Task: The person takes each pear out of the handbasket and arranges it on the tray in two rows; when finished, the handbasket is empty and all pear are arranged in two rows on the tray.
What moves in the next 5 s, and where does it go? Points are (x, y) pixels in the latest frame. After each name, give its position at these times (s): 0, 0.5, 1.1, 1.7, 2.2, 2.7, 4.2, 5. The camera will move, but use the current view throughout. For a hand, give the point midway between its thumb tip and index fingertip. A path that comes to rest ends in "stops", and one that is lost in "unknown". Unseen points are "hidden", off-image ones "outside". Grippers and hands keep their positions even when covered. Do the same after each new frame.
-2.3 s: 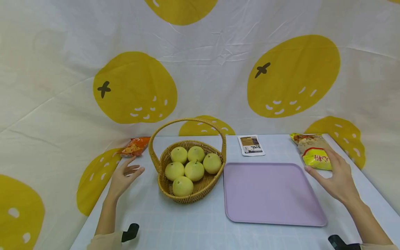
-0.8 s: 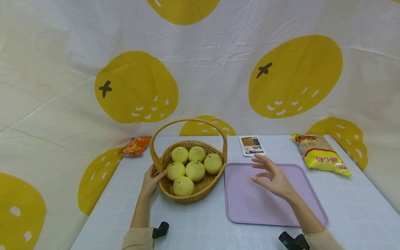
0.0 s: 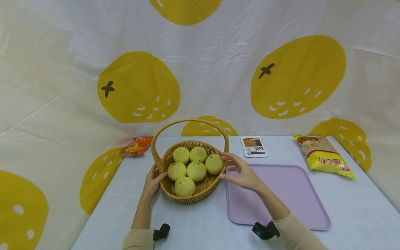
yellow pear: (196, 172) (196, 172) (196, 172) (196, 172) (196, 172) (196, 173) (210, 170) (228, 168)
right hand: (220, 166) (205, 167) (198, 169) (195, 171) (195, 172) (193, 174) (206, 171) (226, 168)

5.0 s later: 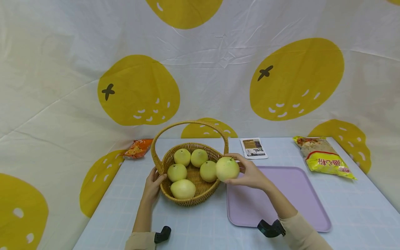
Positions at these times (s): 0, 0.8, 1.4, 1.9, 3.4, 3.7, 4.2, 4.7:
yellow pear: (227, 169) (241, 166) (243, 166) (242, 166) (241, 169) stops
right hand: (225, 169) (239, 166) (242, 165) (241, 165) (240, 167) (240, 168) (243, 164) (242, 160)

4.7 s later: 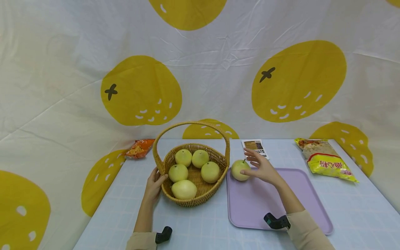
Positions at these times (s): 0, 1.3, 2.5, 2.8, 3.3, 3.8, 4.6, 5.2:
right hand: (243, 161) (229, 167) (206, 172) (201, 174) (196, 177) (189, 180) (181, 185) (182, 191)

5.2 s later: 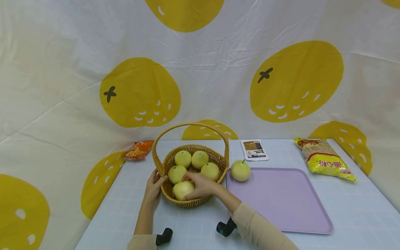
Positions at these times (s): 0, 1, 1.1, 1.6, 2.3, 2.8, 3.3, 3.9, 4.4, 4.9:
yellow pear: (184, 191) (193, 180) (194, 180) (203, 179) (225, 172) (244, 167) (260, 166) (265, 168) (263, 171) (262, 172)
right hand: (181, 192) (190, 180) (191, 178) (199, 177) (222, 171) (243, 165) (258, 163) (264, 166) (264, 168) (262, 169)

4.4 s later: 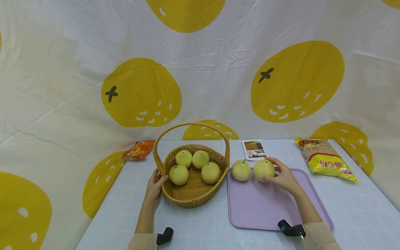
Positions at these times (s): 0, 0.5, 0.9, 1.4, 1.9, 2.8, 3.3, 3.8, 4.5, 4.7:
right hand: (264, 168) (263, 169) (262, 169) (263, 169) (262, 165) (230, 169) (213, 172) (205, 167) (202, 162) (202, 165)

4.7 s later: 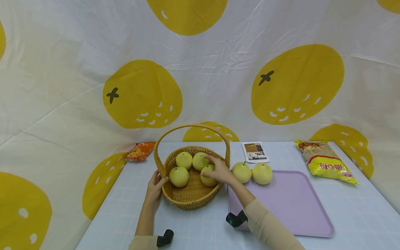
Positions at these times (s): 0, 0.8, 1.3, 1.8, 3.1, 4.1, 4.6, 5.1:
yellow pear: (209, 175) (203, 183) (202, 178) (203, 176) (232, 177) (268, 172) (280, 170) (288, 168)
right hand: (202, 166) (196, 180) (198, 177) (200, 174) (231, 176) (267, 169) (281, 166) (291, 164)

